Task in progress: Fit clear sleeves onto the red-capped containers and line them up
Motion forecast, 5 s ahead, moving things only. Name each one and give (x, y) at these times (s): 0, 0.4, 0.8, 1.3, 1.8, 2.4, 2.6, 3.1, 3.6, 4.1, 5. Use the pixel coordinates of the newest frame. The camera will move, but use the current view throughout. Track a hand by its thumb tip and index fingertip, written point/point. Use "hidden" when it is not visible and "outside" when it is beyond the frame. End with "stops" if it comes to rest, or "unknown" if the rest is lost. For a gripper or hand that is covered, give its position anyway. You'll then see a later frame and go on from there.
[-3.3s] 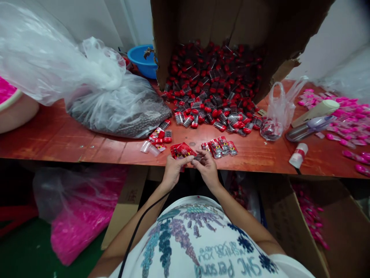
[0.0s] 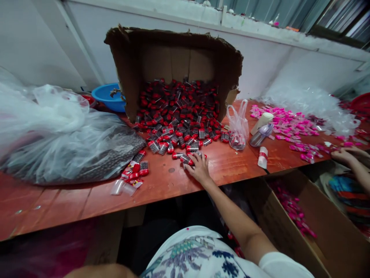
bunch of red printed clear sleeves: hidden (151, 182) (169, 181) (173, 184) (175, 195) (159, 203) (155, 199) (163, 190) (170, 185) (170, 186) (169, 189)
red-capped container: hidden hidden hidden hidden hidden hidden (192, 159) (195, 158) (191, 179) (191, 183) (190, 184)
right hand: (187, 166)/(189, 155) (181, 181)/(180, 172) (179, 187)/(178, 185) (183, 184)/(184, 187) (185, 188)/(184, 181) (178, 192)/(174, 187) (187, 169)/(185, 166) (194, 163)/(195, 153) (193, 177)/(195, 173) (192, 180)/(195, 176) (190, 181)/(192, 178)

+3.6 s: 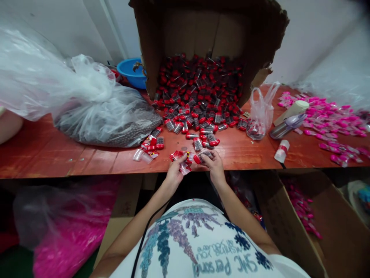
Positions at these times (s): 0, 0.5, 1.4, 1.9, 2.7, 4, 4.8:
red-capped container: (202, 157) (201, 160) (199, 161) (199, 160) (200, 163) (230, 151) (236, 149)
left hand: (187, 155)/(186, 154) (188, 156)/(186, 155) (187, 157)/(185, 156) (190, 158)/(186, 156) (191, 159)/(186, 156) (193, 164)/(192, 157) (185, 160)/(182, 159)
right hand: (203, 155)/(206, 152) (202, 158)/(205, 155) (200, 159)/(203, 156) (202, 160)/(205, 159) (198, 165)/(200, 162) (232, 154)/(234, 151) (198, 147)/(198, 142)

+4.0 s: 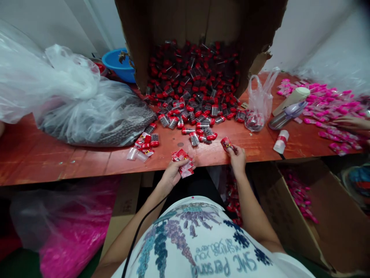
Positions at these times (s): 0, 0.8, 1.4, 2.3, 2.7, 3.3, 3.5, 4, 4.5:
bunch of red printed clear sleeves: (183, 161) (173, 161) (170, 159) (169, 155) (171, 155) (175, 152) (176, 151) (180, 153) (181, 153)
red-capped container: (194, 140) (194, 140) (188, 157) (186, 160) (189, 161) (193, 160) stops
left hand: (189, 160)/(187, 154) (180, 157)/(178, 156) (175, 152)/(173, 153) (178, 153)/(174, 152) (184, 156)/(178, 154) (186, 156)/(181, 152) (188, 158)/(183, 151) (191, 158)/(187, 155) (191, 158)/(189, 155)
right hand: (229, 148)/(232, 144) (194, 143)/(194, 137) (187, 163)/(188, 151) (188, 166)/(185, 154) (189, 166)/(186, 154) (190, 164)/(193, 152) (191, 164)/(192, 154) (191, 163)/(193, 152) (191, 167)/(193, 151)

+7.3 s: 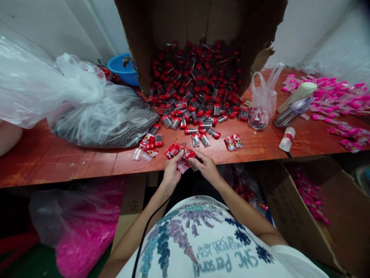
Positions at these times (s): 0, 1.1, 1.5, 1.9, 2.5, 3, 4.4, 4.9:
bunch of red printed clear sleeves: (176, 154) (179, 151) (184, 152) (188, 157) (189, 158) (181, 158) (178, 153) (179, 153)
red-capped container: (191, 155) (194, 157) (194, 157) (201, 151) (223, 145) stops
red-capped container: (205, 141) (205, 141) (205, 141) (205, 141) (205, 141) (203, 140) (196, 160) (192, 161)
left hand: (185, 151)/(183, 149) (191, 156)/(187, 151) (195, 158)/(192, 154) (196, 157)/(195, 154) (197, 162)/(195, 156) (187, 154)/(186, 155) (191, 156)/(185, 152) (191, 157)/(189, 154)
right hand: (191, 160)/(189, 150) (194, 161)/(194, 152) (195, 161)/(196, 147) (208, 156)/(207, 150) (196, 155)/(194, 149) (204, 143)/(204, 136) (194, 165)/(194, 155) (193, 164)/(195, 154)

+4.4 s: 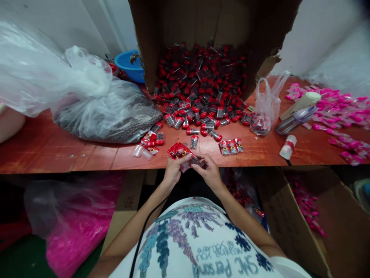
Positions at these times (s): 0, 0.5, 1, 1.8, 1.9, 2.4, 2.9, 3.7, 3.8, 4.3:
bunch of red printed clear sleeves: (179, 152) (180, 153) (180, 153) (187, 155) (188, 155) (181, 155) (179, 155) (175, 159) (176, 159) (172, 157)
red-capped container: (197, 161) (196, 160) (196, 162) (221, 148) stops
red-capped container: (216, 136) (216, 136) (216, 136) (216, 136) (216, 136) (216, 136) (214, 136) (204, 151) (202, 151) (197, 153)
left hand: (192, 156)/(186, 152) (192, 158)/(190, 154) (192, 158)/(191, 155) (195, 158)/(194, 155) (196, 159)/(194, 155) (190, 156)/(189, 153) (187, 156)/(185, 154) (179, 154)/(178, 153) (182, 155)/(180, 153) (178, 153)/(176, 152)
right hand: (194, 165)/(195, 156) (193, 164)/(196, 155) (196, 166)/(196, 151) (208, 155)/(209, 148) (198, 158)/(199, 151) (196, 156)/(192, 150) (207, 142)/(204, 138) (201, 155)/(203, 146) (195, 156)/(200, 146) (194, 159)/(196, 147)

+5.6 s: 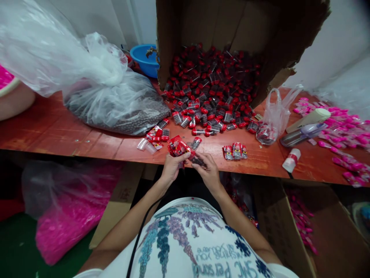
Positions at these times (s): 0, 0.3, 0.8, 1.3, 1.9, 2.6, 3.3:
bunch of red printed clear sleeves: (178, 148) (179, 147) (183, 146) (185, 145) (188, 148) (190, 152) (188, 156)
red-capped container: (195, 158) (196, 158) (201, 160) (202, 160) (206, 159) (203, 160) (221, 149)
left hand: (190, 154)/(186, 152) (192, 156)/(188, 153) (195, 156)/(190, 153) (199, 157)/(193, 156) (198, 158)/(194, 156) (200, 158)/(198, 157) (196, 157)/(194, 153)
right hand: (195, 165)/(196, 152) (195, 164)/(196, 153) (195, 165)/(197, 156) (195, 164)/(199, 156) (198, 162)/(204, 155) (200, 166)/(201, 154) (198, 157)/(197, 150)

